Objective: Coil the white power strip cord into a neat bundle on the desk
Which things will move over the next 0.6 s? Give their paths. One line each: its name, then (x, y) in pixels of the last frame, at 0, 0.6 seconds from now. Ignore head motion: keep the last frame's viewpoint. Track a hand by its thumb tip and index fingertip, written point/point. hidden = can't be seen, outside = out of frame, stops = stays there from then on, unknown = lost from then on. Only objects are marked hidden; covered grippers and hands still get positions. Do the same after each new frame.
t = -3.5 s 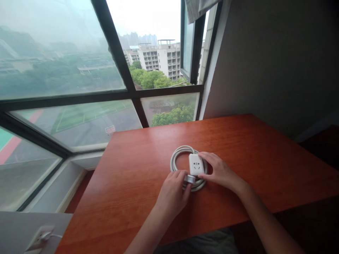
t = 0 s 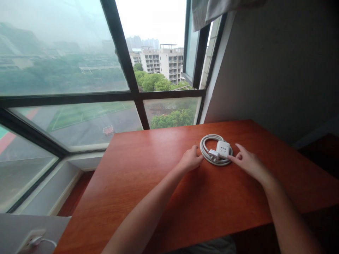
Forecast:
left hand: (203, 157)/(200, 150) (173, 151)/(175, 155)
right hand: (227, 156)/(233, 145) (179, 152)/(178, 147)

